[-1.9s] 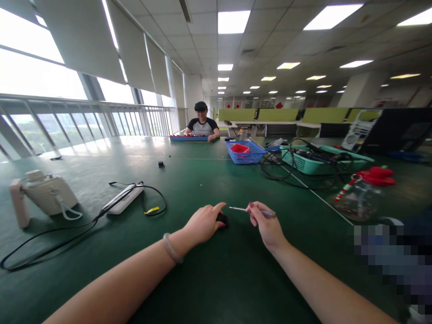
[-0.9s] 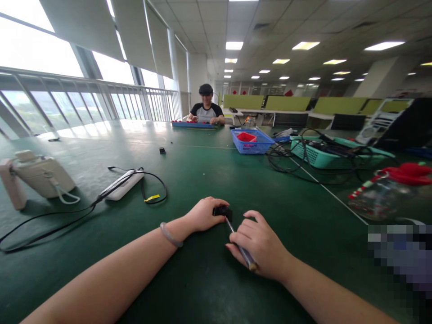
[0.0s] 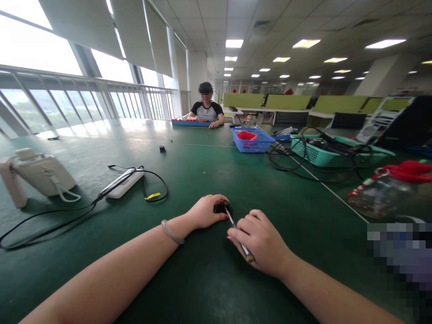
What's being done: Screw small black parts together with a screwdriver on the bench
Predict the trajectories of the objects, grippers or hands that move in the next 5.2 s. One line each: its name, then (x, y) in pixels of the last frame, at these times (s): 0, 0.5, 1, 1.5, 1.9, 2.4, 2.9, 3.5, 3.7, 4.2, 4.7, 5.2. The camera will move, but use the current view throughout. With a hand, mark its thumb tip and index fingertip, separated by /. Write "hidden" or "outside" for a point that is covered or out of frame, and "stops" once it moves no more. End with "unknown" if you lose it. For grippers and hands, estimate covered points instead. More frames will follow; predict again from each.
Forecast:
slim metal screwdriver: (239, 235) (252, 213) (248, 220) (247, 228) (247, 225) (248, 219) (253, 202) (249, 205) (248, 207) (261, 201) stops
black plastic housing block: (226, 210) (227, 212) (228, 211) (228, 212) (227, 212) (226, 209) (223, 210) (224, 210) (222, 207) (223, 211) (215, 218) (144, 211)
left hand: (227, 217)/(229, 202) (225, 219)/(231, 200) (226, 221)/(231, 199) (226, 221)/(231, 200) (225, 220)/(230, 201) (228, 215)/(231, 204) (214, 201)/(219, 199) (231, 217)/(234, 202) (225, 209)/(229, 205) (228, 217)/(231, 204) (221, 223)/(224, 216) (150, 213)/(154, 209)
right hand: (233, 235)/(230, 236) (243, 212)/(241, 214) (240, 215)/(239, 220) (238, 226)/(238, 233) (238, 226)/(235, 227) (240, 218)/(237, 221) (248, 206)/(244, 200) (246, 208)/(240, 202) (245, 209)/(239, 204) (262, 196)/(254, 198) (262, 196)/(254, 199) (263, 194)/(257, 196)

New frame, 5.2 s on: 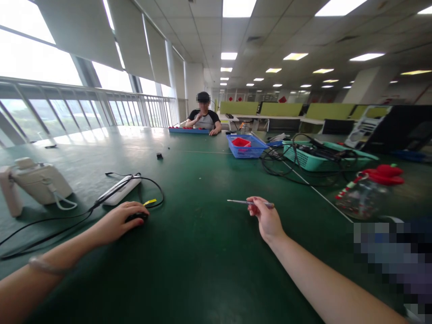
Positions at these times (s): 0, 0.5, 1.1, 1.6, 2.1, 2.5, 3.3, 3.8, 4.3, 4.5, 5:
slim metal screwdriver: (251, 202) (250, 203) (250, 204) (250, 204) (249, 204) (249, 204) (244, 211) (244, 218) (240, 233) (239, 235) (234, 246)
black plastic housing block: (140, 217) (131, 221) (131, 221) (131, 221) (131, 221) (133, 219) (157, 218) (224, 215) stops
flat black plastic cover: hidden (113, 231) (113, 231) (111, 215) (125, 218) (125, 219) (151, 217) (219, 213) (214, 213) stops
left hand: (146, 219)/(150, 215) (125, 203)/(130, 199) (130, 220)/(135, 209) (117, 216)/(116, 203) (127, 223)/(138, 209) (131, 226)/(138, 210) (153, 222)/(158, 209) (225, 218)/(227, 210) (222, 220)/(224, 207) stops
right hand: (254, 198)/(248, 200) (253, 199)/(248, 201) (252, 200)/(247, 201) (252, 199)/(247, 201) (251, 200)/(247, 202) (251, 200)/(246, 202) (240, 211)/(236, 210) (238, 221)/(235, 217) (232, 235)/(231, 235) (230, 234)/(230, 235) (225, 245)/(228, 247)

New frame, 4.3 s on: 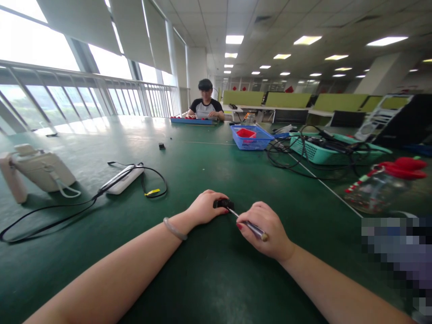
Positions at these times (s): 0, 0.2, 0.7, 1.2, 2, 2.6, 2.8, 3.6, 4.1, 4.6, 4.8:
slim metal screwdriver: (248, 224) (247, 226) (241, 237) (240, 235) (241, 233) (239, 230) (239, 226) (254, 208) (253, 213) (246, 221) (253, 215)
right hand: (239, 226)/(238, 225) (237, 225)/(237, 226) (232, 235)/(234, 238) (231, 234)/(232, 235) (233, 230)/(232, 232) (233, 227)/(230, 227) (234, 225)/(231, 225) (247, 204)/(246, 209) (246, 208)/(246, 217) (238, 217)/(237, 222) (247, 208)/(246, 217)

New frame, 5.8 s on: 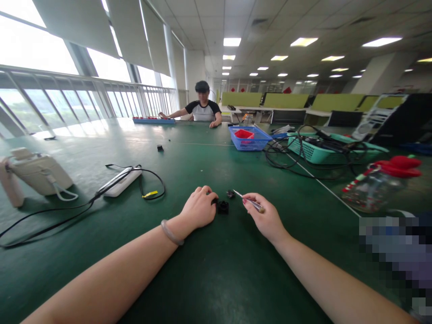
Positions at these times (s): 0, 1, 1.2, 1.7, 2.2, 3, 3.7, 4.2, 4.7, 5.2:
slim metal screwdriver: (249, 202) (258, 201) (256, 200) (251, 205) stops
black plastic housing block: (223, 207) (229, 215) (233, 222) (221, 224) (144, 204) (125, 212) (125, 212) (129, 212) stops
flat black plastic cover: (214, 202) hidden hidden hidden hidden (111, 218) stops
small black insert with metal contacts: (230, 194) hidden hidden hidden hidden (121, 198) (124, 206) hidden hidden hidden
left hand: (215, 203)/(218, 199) (234, 222)/(237, 207) (239, 229)/(240, 220) (224, 231)/(225, 225) (149, 205)/(147, 203) (120, 196)/(123, 192) (120, 206)/(125, 202) (125, 206)/(131, 202) stops
right hand: (244, 200)/(242, 200) (261, 191)/(253, 199) (259, 192)/(252, 201) (252, 195)/(244, 205) (251, 196)/(244, 207) stops

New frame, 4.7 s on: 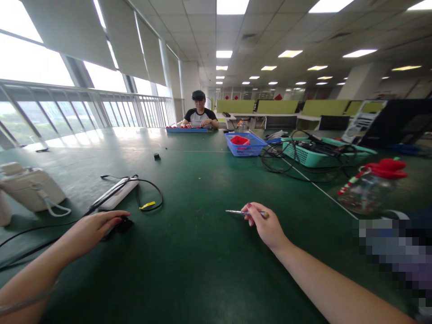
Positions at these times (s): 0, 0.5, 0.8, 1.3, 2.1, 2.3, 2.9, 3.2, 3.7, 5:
black plastic housing block: (124, 225) (124, 225) (125, 224) (125, 224) (128, 228) (128, 228) (128, 228) (129, 227) (130, 226) (140, 219)
flat black plastic cover: (107, 235) (107, 235) (107, 235) (107, 235) (107, 235) (109, 227) (123, 223) (123, 225) (123, 227) (135, 221)
left hand: (120, 218)/(128, 213) (120, 217)/(127, 212) (119, 214)/(126, 211) (118, 214)/(126, 209) (119, 214)/(124, 210) (117, 221)/(116, 214) (129, 227)/(135, 208) (132, 227)/(138, 211) (132, 230)/(138, 212) (143, 223)/(147, 213)
right hand: (249, 204)/(243, 215) (248, 205)/(243, 216) (247, 205)/(242, 215) (247, 205)/(241, 215) (247, 206)/(242, 216) (247, 206)/(242, 216) (246, 206)/(241, 215) (246, 207)/(241, 216) (246, 207)/(241, 216) (243, 212)/(239, 217)

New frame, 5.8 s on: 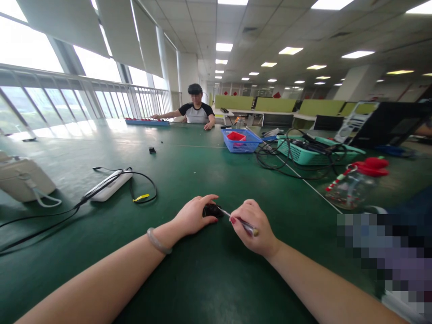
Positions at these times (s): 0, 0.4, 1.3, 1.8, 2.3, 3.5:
slim metal screwdriver: (239, 221) (231, 237) (227, 233) (235, 220) (239, 212) (239, 214)
right hand: (232, 220)/(231, 224) (223, 236)/(223, 237) (221, 233)/(221, 234) (228, 215)/(230, 220) (231, 208)/(233, 217) (234, 209)/(233, 218)

